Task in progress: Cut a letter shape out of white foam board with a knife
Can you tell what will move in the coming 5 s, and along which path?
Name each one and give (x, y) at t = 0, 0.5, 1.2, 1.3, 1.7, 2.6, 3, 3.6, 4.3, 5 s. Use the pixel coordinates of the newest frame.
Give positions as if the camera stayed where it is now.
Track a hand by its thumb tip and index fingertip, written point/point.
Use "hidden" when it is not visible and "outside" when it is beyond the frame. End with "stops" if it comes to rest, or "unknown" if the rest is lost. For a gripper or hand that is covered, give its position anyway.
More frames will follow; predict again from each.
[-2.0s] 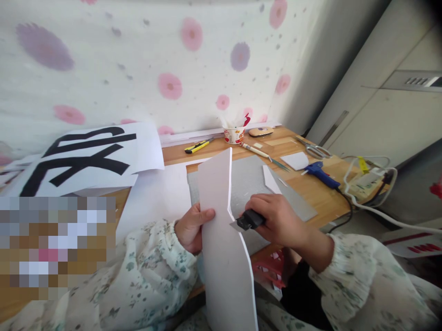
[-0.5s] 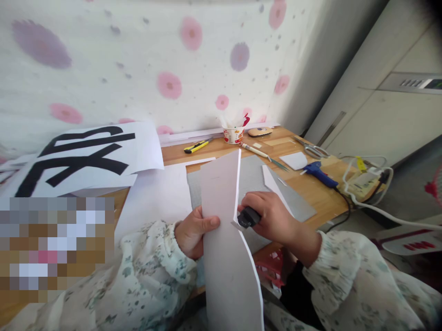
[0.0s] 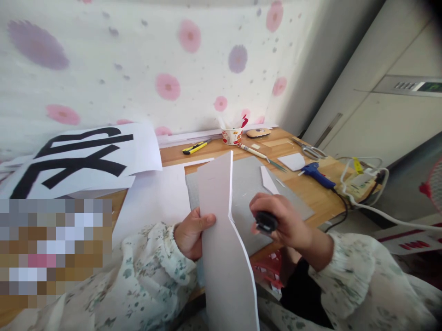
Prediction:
black utility knife: (266, 222) (251, 204) (248, 212) (250, 213) (251, 215) (252, 187) (246, 196) (248, 210) (248, 207) (253, 191)
right hand: (253, 229)/(253, 214) (248, 213)/(244, 210) (245, 222)/(241, 219) (245, 224)/(242, 221) (248, 226)/(244, 223) (248, 188)/(253, 201) (239, 199)/(247, 207) (240, 218)/(241, 219) (241, 213)/(244, 215) (244, 195)/(249, 203)

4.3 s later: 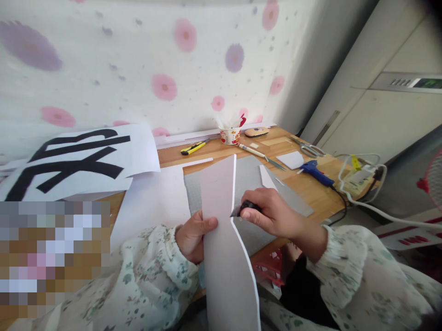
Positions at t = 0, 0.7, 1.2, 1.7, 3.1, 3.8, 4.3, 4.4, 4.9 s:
black utility knife: (248, 208) (252, 191) (251, 185) (251, 192) (249, 210) (250, 207) (250, 212) (250, 213) (256, 219)
left hand: (218, 222)/(231, 214) (218, 224)/(231, 218) (219, 225)/(231, 219) (219, 224)/(231, 216) (219, 222)/(227, 220) (219, 223)/(228, 223) (220, 224)/(227, 224) (220, 224)/(227, 224) (220, 224)/(231, 217)
right hand: (240, 213)/(244, 216) (243, 195)/(249, 203) (244, 188)/(256, 200) (240, 196)/(253, 204) (241, 216)/(251, 216) (242, 212)/(252, 214) (243, 218)/(250, 218) (243, 220)/(250, 220) (252, 219)/(263, 228)

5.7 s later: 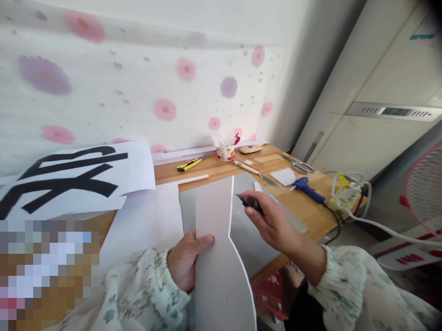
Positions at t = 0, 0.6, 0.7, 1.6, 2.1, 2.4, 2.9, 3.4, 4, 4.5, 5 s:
white foam board piece with curved edge: (217, 257) (221, 252) (222, 254) (204, 245) (212, 223) (231, 220) (200, 242) (195, 243) stops
black utility knife: (252, 203) (266, 192) (269, 191) (281, 202) (286, 217) (295, 226) (255, 259) (246, 261) (242, 262) (242, 267) (240, 277)
left hand: (216, 238)/(223, 231) (221, 228)/(219, 221) (223, 230)/(220, 221) (207, 219)/(211, 200) (224, 228)/(240, 179) (244, 239)/(262, 191) (216, 239)/(242, 213) (222, 248)/(237, 213) (223, 249)/(236, 210) (223, 250)/(235, 211) (225, 255)/(234, 209)
right hand: (245, 209)/(239, 197) (253, 195)/(249, 184) (255, 193)/(251, 183) (271, 188)/(259, 186) (264, 212)/(270, 214) (279, 218)/(275, 216) (255, 273)/(251, 271) (243, 272)/(242, 272) (238, 277)/(240, 279) (236, 281)/(239, 281) (235, 291)/(236, 288)

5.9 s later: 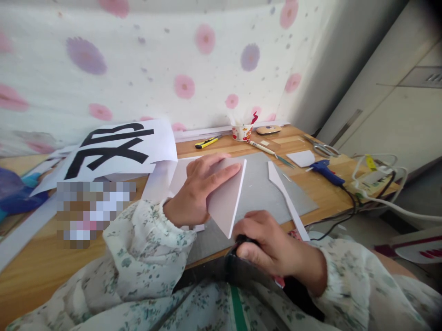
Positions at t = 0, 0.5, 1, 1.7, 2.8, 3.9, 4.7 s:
white foam board piece with curved edge: (207, 191) (211, 194) (208, 192) (211, 193) (211, 194) (235, 205) (229, 210)
black utility knife: (244, 242) (249, 217) (243, 247) (246, 224) (242, 247) (310, 180) (262, 201)
left hand: (231, 202)/(242, 165) (235, 206)/(245, 172) (233, 202)/(243, 165) (238, 207)/(246, 168) (229, 198)/(245, 169) (240, 191)/(239, 183) (225, 196)/(230, 188)
right hand: (240, 252)/(237, 248) (243, 220)/(246, 227) (239, 260)/(237, 254) (243, 230)/(242, 234) (239, 261)/(239, 257) (299, 153)/(300, 157) (247, 189)/(248, 193)

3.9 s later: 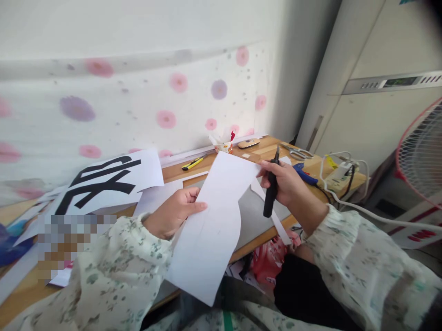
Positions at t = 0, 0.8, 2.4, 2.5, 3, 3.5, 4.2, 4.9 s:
black utility knife: (271, 187) (236, 213) (246, 196) (251, 197) (264, 203) (252, 208) (250, 221) (247, 229)
left hand: (211, 207)/(213, 199) (204, 214)/(210, 205) (203, 215)/(193, 194) (208, 226)/(208, 205) (224, 259)/(238, 255) (225, 249)/(234, 246) stops
right hand: (258, 166)/(261, 168) (221, 204)/(225, 207) (241, 199)/(241, 180) (243, 195)/(241, 184) (247, 202)/(253, 194) (236, 206)/(237, 195) (236, 216)/(233, 205) (235, 221)/(231, 209)

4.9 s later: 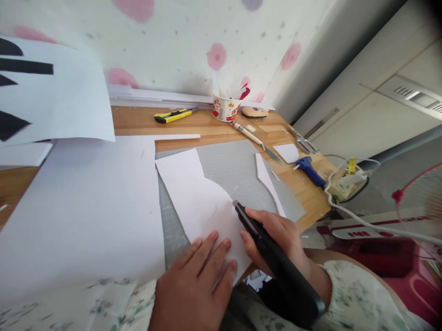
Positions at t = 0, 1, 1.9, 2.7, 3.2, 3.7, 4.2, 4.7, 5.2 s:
black utility knife: (275, 259) (282, 257) (267, 285) (255, 305) (259, 322) (264, 326) (325, 330) (293, 289) (270, 257)
left hand: (226, 277)/(235, 265) (224, 275)/(231, 260) (225, 273)/(232, 260) (223, 272)/(229, 259) (222, 265)/(228, 255) unknown
right hand: (246, 233)/(246, 216) (249, 232)/(246, 217) (239, 238)/(239, 228) (228, 249)/(235, 246) (222, 260)/(231, 259) (224, 266)/(233, 271) (259, 265)/(258, 248) (245, 258)/(239, 238) (228, 239)/(221, 219)

